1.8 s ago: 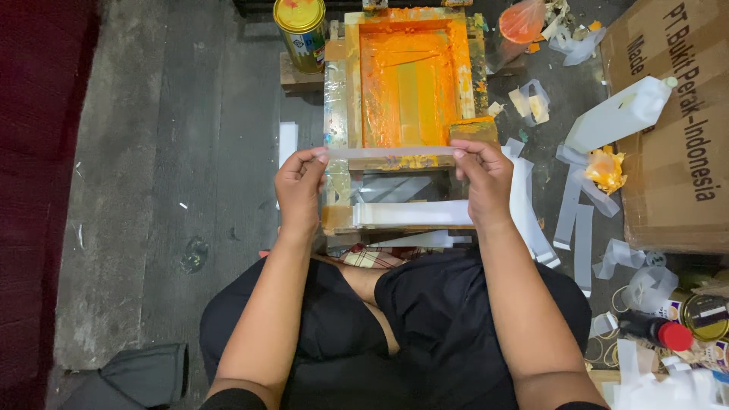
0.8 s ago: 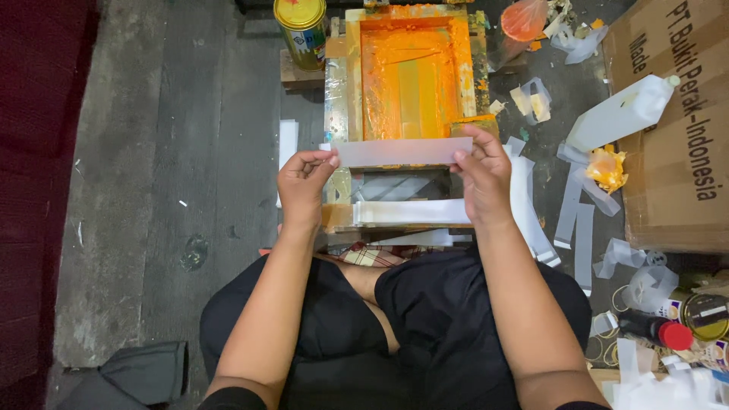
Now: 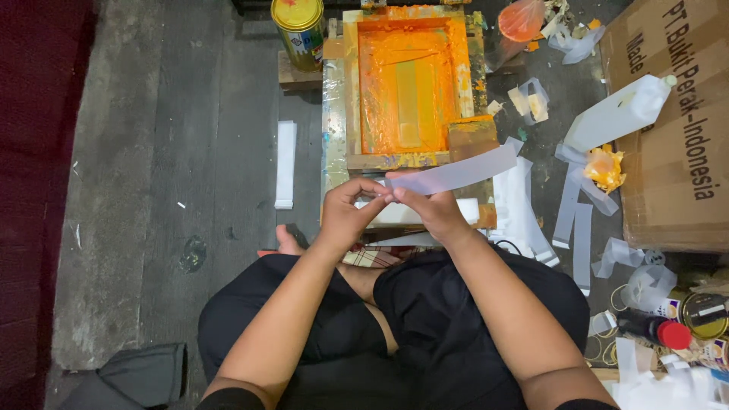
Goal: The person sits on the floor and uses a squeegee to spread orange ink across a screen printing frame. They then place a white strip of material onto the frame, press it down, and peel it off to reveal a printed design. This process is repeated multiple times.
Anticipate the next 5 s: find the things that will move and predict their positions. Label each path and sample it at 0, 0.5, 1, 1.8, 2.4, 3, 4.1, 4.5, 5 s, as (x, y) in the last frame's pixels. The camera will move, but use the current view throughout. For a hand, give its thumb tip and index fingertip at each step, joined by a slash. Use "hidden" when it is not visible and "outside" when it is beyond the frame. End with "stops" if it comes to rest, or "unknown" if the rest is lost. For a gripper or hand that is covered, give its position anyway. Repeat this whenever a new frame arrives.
translucent white strip: (447, 177) (430, 174) (394, 165) (374, 159) stops
left hand: (393, 198)/(386, 187) (367, 186)/(364, 178) (330, 172)/(314, 165) (311, 163)/(289, 156) stops
right hand: (394, 193)/(392, 180) (414, 178)/(414, 177) (430, 163)/(434, 163) (441, 157)/(438, 150) stops

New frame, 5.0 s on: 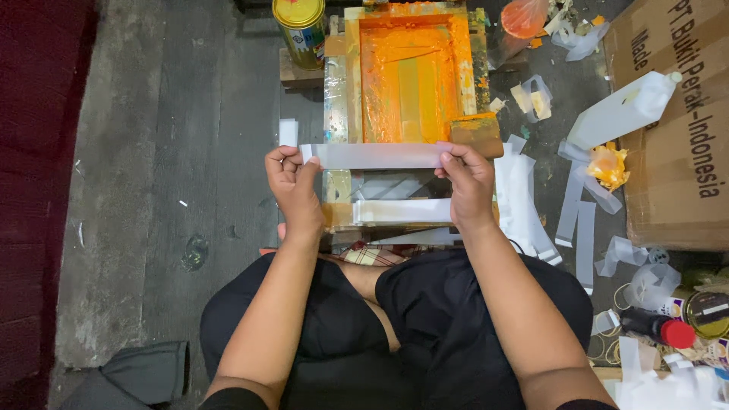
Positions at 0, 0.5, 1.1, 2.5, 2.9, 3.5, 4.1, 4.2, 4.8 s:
translucent white strip: (376, 156) (381, 156) (425, 164) (416, 197) (414, 201) (414, 205) (402, 180) (395, 171) (406, 128)
wooden screen printing frame with orange ink: (410, 85) (410, 85) (410, 85) (410, 85) (410, 85) (410, 84) (412, 65) (414, 57) (422, 35)
wooden squeegee: (476, 133) (476, 133) (476, 133) (476, 133) (476, 133) (464, 129) (498, 73) (516, 56) (597, 4)
left hand: (313, 160)/(291, 153) (318, 162)/(296, 152) (375, 194)/(362, 166) (408, 231)/(418, 215) (401, 230)/(413, 217) (396, 232)/(412, 224) (388, 221)/(405, 195) (396, 216)/(409, 179) (408, 184)/(413, 144)
right hand: (445, 155)/(442, 143) (450, 153)/(448, 142) (491, 136)/(494, 121) (456, 177)/(452, 113) (453, 170)/(440, 118) (453, 168)/(442, 122) (466, 134)/(472, 96) (464, 119)/(476, 86) (478, 77)/(500, 37)

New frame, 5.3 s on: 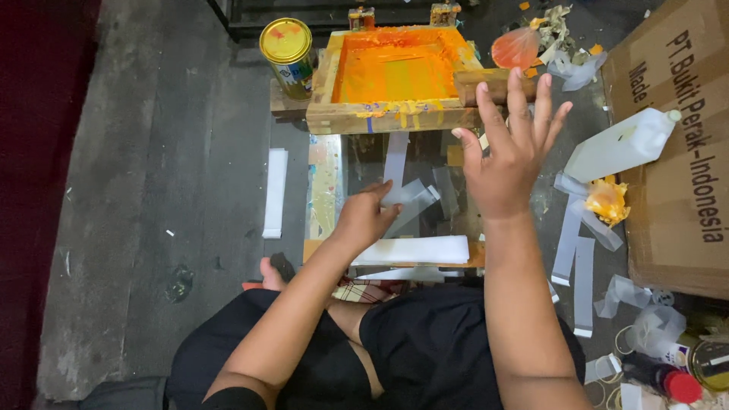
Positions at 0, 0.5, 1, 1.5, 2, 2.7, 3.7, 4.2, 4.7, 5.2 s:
translucent white strip: (395, 162) (393, 159) (394, 160) (394, 180) hidden hidden hidden hidden hidden hidden
wooden screen printing frame with orange ink: (395, 77) (395, 79) (395, 80) (396, 95) (395, 123) stops
wooden squeegee: (493, 87) (492, 88) (491, 89) (474, 122) (449, 177) (451, 185) (391, 129) (391, 171) (383, 119) (381, 159)
left hand: (399, 207)/(390, 181) (412, 230)/(402, 198) (412, 227)/(402, 197) (402, 228)/(406, 208) (349, 224)/(337, 216) (337, 198)/(322, 210) (335, 186)/(320, 206) stops
right hand: (456, 124)/(478, 87) (457, 125)/(476, 90) (456, 126)/(475, 92) (448, 165)/(477, 108) (440, 211)/(438, 153) (448, 212)/(443, 167) (398, 151)/(379, 113) (397, 175)/(390, 175) (388, 135)/(377, 115) (390, 175)/(383, 168)

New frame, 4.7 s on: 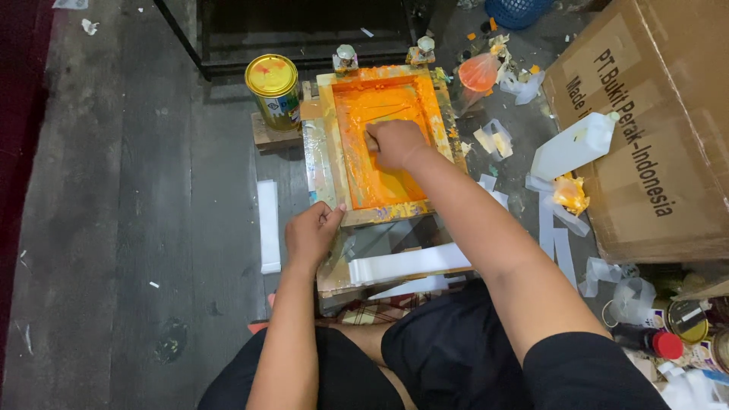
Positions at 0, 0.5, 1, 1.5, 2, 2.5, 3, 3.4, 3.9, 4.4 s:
wooden squeegee: (377, 140) (382, 176) (380, 156) (373, 143) (388, 190) (374, 133) (379, 166) (380, 184) (374, 139) (385, 193)
right hand: (384, 155)/(369, 137) (394, 191)/(383, 185) (384, 165)/(382, 162) (379, 167)/(369, 135) (396, 201)/(390, 197) (383, 144)/(374, 135) (389, 182)/(376, 160) (383, 191)/(384, 192) (376, 156)/(370, 146) (401, 205)/(377, 193)

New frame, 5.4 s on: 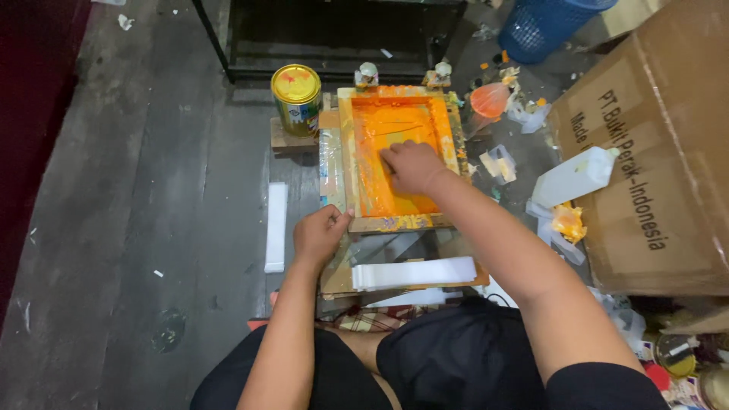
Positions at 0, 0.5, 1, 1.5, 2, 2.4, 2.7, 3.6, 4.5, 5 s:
wooden squeegee: (391, 164) (397, 200) (386, 149) (394, 197) (392, 176) (388, 150) (396, 186) (390, 154) (399, 169) (392, 156)
right hand: (397, 178)/(383, 153) (399, 208)/(395, 205) (387, 164)/(381, 140) (398, 211)/(387, 190) (396, 179)/(389, 178) (395, 166)/(379, 140) (404, 200)/(386, 177) (397, 164)/(386, 148) (407, 175)/(402, 170) (399, 170)/(389, 151)

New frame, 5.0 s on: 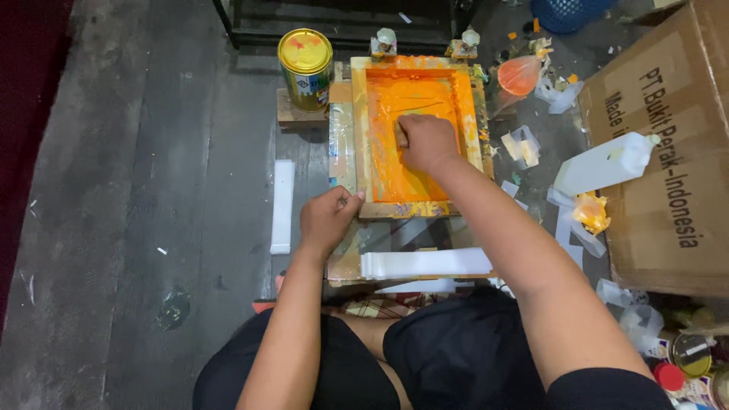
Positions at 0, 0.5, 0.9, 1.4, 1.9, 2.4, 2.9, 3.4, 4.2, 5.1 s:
translucent white strip: hidden hidden hidden hidden hidden hidden hidden (436, 201) (441, 223) (424, 226)
wooden screen printing frame with orange ink: (417, 136) (417, 136) (417, 136) (417, 136) (417, 136) (416, 139) (421, 139) (442, 120) (445, 127) (431, 146)
wooden squeegee: (404, 134) (423, 189) (414, 127) (418, 176) (507, 200) (485, 194) (485, 193) (540, 149) (529, 158) (502, 197)
left hand: (359, 200)/(352, 209) (361, 207)/(355, 215) (360, 200)/(354, 209) (364, 199)/(353, 211) (370, 227)/(357, 222) (371, 227)/(358, 218) (371, 224)/(356, 214) (413, 237)/(402, 215) (403, 250)/(414, 239) (361, 238)/(359, 226)
right hand: (412, 150)/(401, 129) (428, 192)/(422, 189) (425, 139)/(422, 136) (430, 196)/(418, 186) (515, 209)/(501, 192) (485, 220)/(478, 181) (471, 225)/(479, 184) (502, 181)/(527, 154) (492, 193)/(519, 162) (418, 252)/(425, 195)

